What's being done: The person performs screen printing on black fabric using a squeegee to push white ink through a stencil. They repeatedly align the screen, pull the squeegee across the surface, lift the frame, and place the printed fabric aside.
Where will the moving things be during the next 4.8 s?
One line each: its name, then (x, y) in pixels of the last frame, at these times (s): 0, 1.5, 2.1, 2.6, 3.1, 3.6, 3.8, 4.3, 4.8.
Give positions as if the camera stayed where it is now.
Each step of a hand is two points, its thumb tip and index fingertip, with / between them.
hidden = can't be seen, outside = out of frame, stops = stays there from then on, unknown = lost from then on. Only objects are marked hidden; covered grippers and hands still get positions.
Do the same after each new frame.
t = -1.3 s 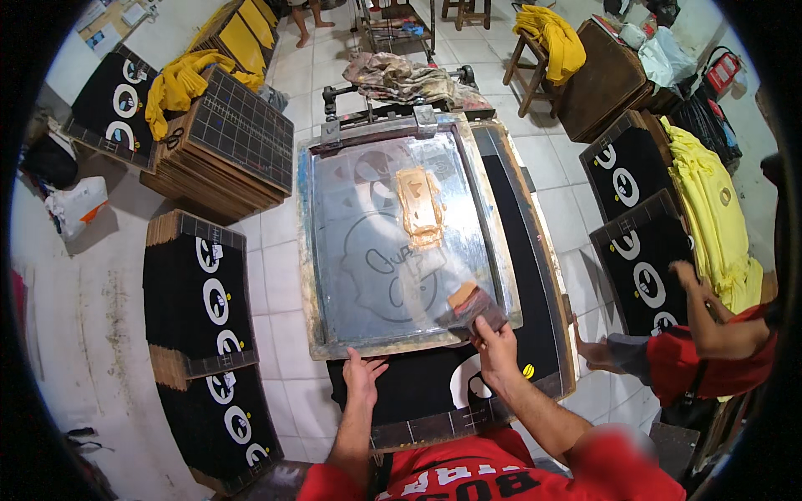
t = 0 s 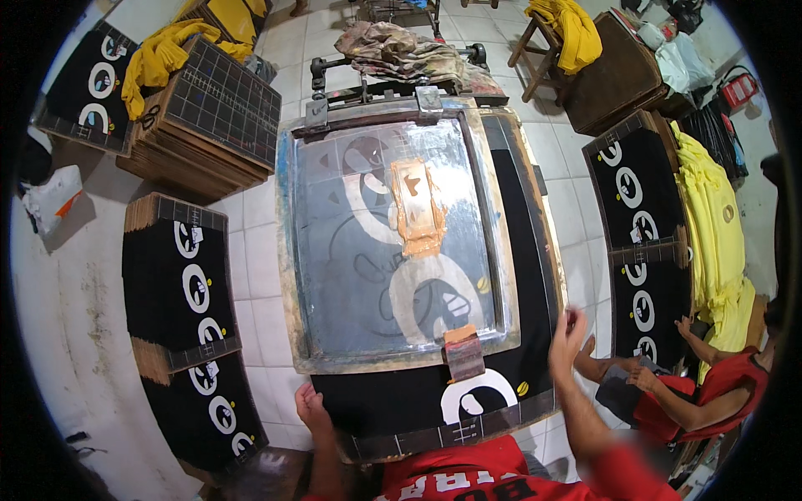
hinged screen printing frame: (391, 238) (391, 238) (391, 238) (391, 238) (391, 238) (391, 238) (391, 238) (395, 232) (401, 128)
small squeegee: (464, 354) (464, 354) (464, 354) (464, 354) (464, 354) (464, 354) (464, 354) (483, 359) hidden
board with black printed fabric: (426, 313) (426, 306) (424, 312) (423, 314) (421, 315) (423, 305) (425, 296) stops
left hand: (314, 392)/(312, 386) (315, 401)/(313, 397) (317, 422)/(309, 406) (318, 424)/(312, 409) (317, 420)/(312, 405) (309, 393)/(296, 380) (302, 377)/(297, 367) (305, 363)/(295, 351) (217, 335)/(208, 296)
right hand: (562, 314)/(565, 309) (557, 245)/(557, 246) (558, 247)/(558, 248) (560, 249)/(558, 251) (558, 248)/(557, 250) (559, 316)/(551, 329) (491, 383)/(483, 390) (486, 371)/(492, 356) (720, 112)/(736, 73)

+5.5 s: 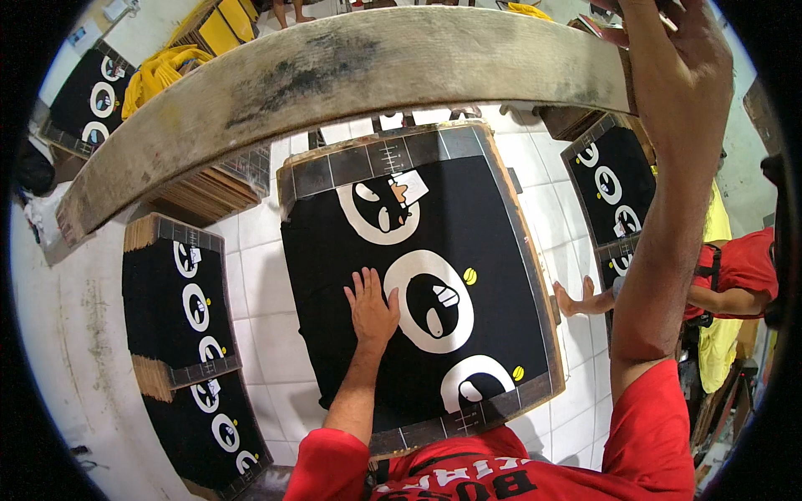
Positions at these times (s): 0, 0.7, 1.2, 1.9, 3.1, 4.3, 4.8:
hinged screen printing frame: (370, 69) (369, 137) (385, 239) stops
small squeegee: (629, 41) (628, 43) (491, 318) (463, 348) (396, 172) (401, 186) (399, 171)
left hand: (395, 291)/(371, 270) (357, 282)/(347, 264) (346, 354)/(368, 349) (309, 336)/(288, 334) stops
right hand: outside (615, 72)/(639, 44) (497, 332)/(494, 324) (471, 358)/(471, 350) (406, 178)/(403, 165) (416, 187)/(410, 180) (408, 177)/(407, 167)

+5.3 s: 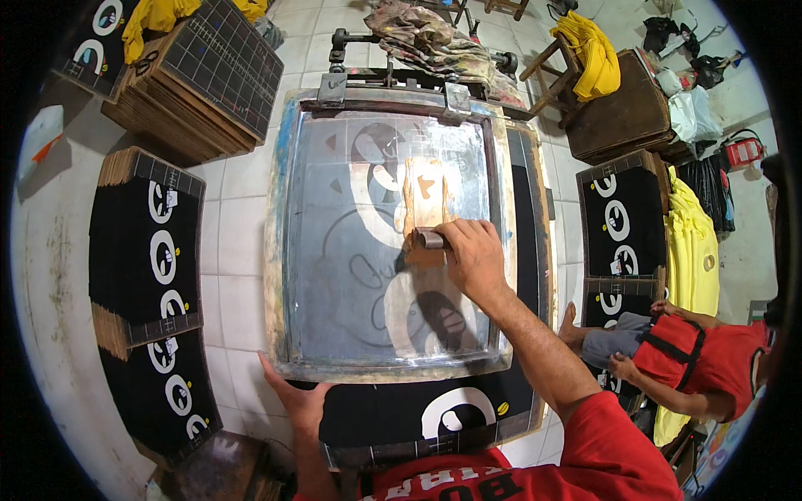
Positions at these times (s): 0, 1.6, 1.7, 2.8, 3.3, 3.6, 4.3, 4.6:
hinged screen printing frame: (388, 233) (389, 232) (390, 233) hidden hidden hidden outside outside
small squeegee: (431, 239) (429, 194) (429, 209) hidden hidden hidden hidden hidden
left hand: (330, 379)/(259, 355) (323, 377)/(265, 377) (323, 377)/(266, 376) (414, 326)/(379, 294) (412, 328)/(378, 296) (409, 325)/(377, 294) (308, 419)/(310, 420) (327, 423)/(326, 417)
right hand: (452, 245)/(443, 232) (441, 208)/(436, 187) (444, 223)/(437, 201) unknown

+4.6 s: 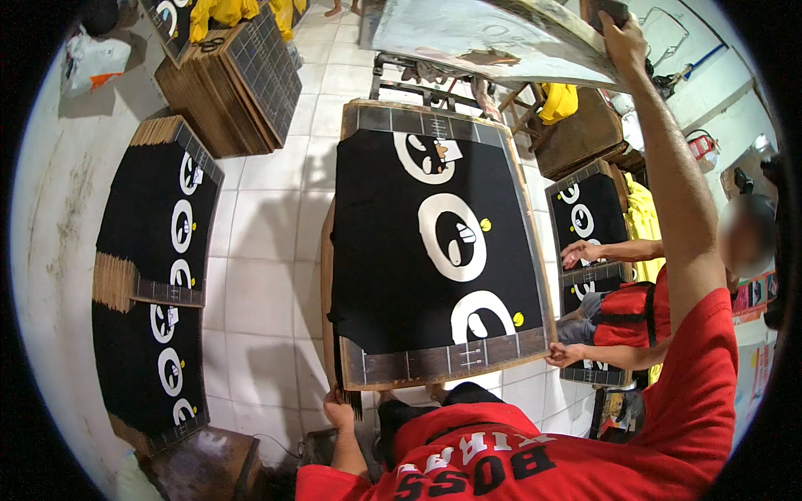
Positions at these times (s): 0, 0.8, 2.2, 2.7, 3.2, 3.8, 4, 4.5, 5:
hinged screen printing frame: (489, 38) (485, 42) (470, 29) (471, 27) (503, 64) (416, 186) stops
small squeegee: (606, 13) (599, 13) hidden hidden (589, 47) (465, 175) (443, 145) (443, 184) (443, 162)
board with black printed fabric: (332, 307) (285, 296) (427, 249) (428, 247) (440, 244) (435, 236) stops
left hand: (336, 388)/(334, 383) (245, 350)/(247, 352) (340, 348)/(325, 348) (346, 347)/(317, 346) (355, 304)/(313, 298) (369, 276)/(340, 279) (401, 294)/(373, 259) stops
right hand: (612, 23)/(617, 19) (598, 13)/(611, 12) outside outside (592, 50)/(597, 43) (475, 184)/(476, 171) (453, 147)/(451, 141) (453, 185)/(453, 176) (449, 168)/(451, 159)

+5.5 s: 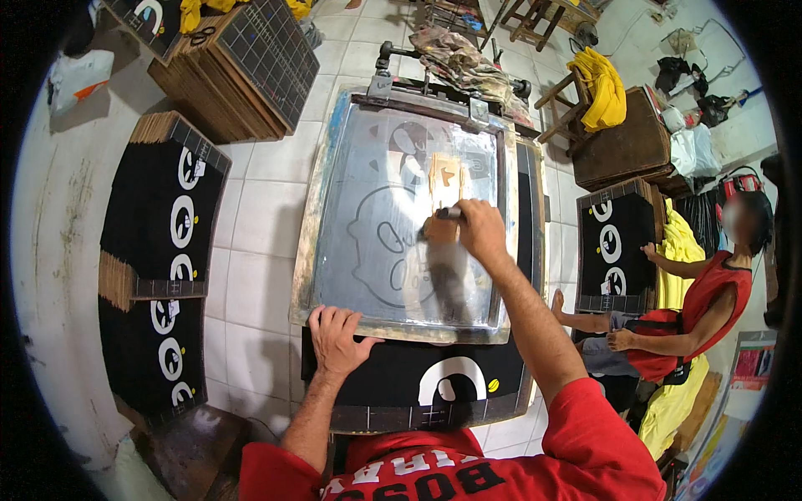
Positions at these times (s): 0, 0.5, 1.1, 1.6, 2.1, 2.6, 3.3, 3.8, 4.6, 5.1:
hinged screen printing frame: (407, 210) (404, 211) (410, 211) (466, 186) (488, 31) (503, 34) (483, 17) (483, 23) (517, 37) (528, 22)
small squeegee: (450, 215) (455, 179) (447, 229) (610, 185) (690, 44) (670, 19) (657, 1) outside outside outside
board with black printed fabric: hidden hidden hidden hidden hidden (324, 323) (185, 335) (206, 293) (420, 279) (423, 278)
left hand: (377, 338)/(358, 318) (380, 340)/(360, 318) (378, 337)/(359, 316) (373, 279)/(299, 214) (306, 379)/(316, 377) (316, 398)/(304, 387) (123, 414)/(125, 412) (156, 425)/(165, 425) (326, 380)/(299, 366) (324, 374)/(290, 362)
right hand: (465, 222)/(461, 212) (460, 187)/(463, 168) (459, 247)/(457, 224) (605, 213)/(622, 188) (684, 36)/(691, 25) (668, 16)/(684, 13) (658, 4)/outside (653, 8)/outside outside/(661, 2) outside

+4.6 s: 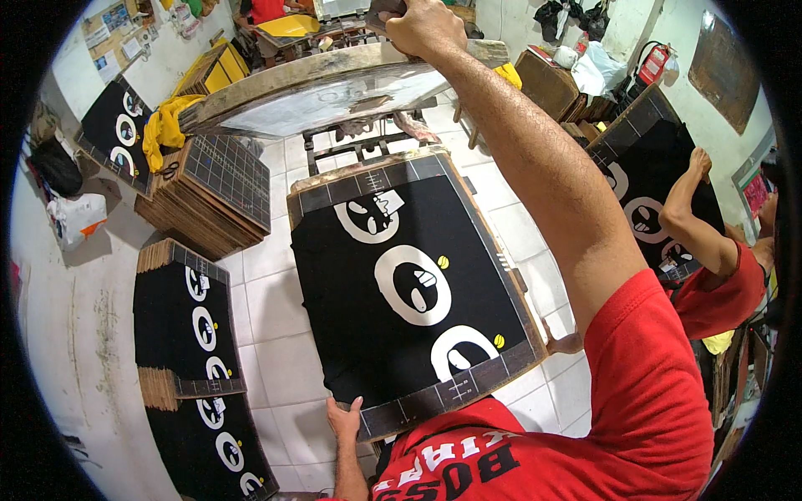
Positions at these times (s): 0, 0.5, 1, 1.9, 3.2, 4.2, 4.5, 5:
hinged screen printing frame: (338, 94) (338, 84) (345, 127) (369, 237) (367, 240) (363, 234) (362, 235) (367, 230)
small squeegee: (385, 15) (375, 15) (397, 53) (421, 206) (383, 195) (393, 211) (380, 182) (411, 250)
left hand: (361, 399)/(335, 397) (355, 392)/(325, 393) (355, 378)/(323, 380) (376, 341)/(348, 321) (376, 349)/(352, 326) (369, 335)/(351, 323) (369, 334)/(350, 322) (368, 329)/(346, 316)
right hand: (386, 14)/(401, 8) (380, 4)/outside (406, 65)/(413, 49) (419, 205)/(431, 206) (392, 195)/(390, 190) (400, 212)/(396, 201) (385, 186)/(383, 176) (430, 263)/(413, 239)

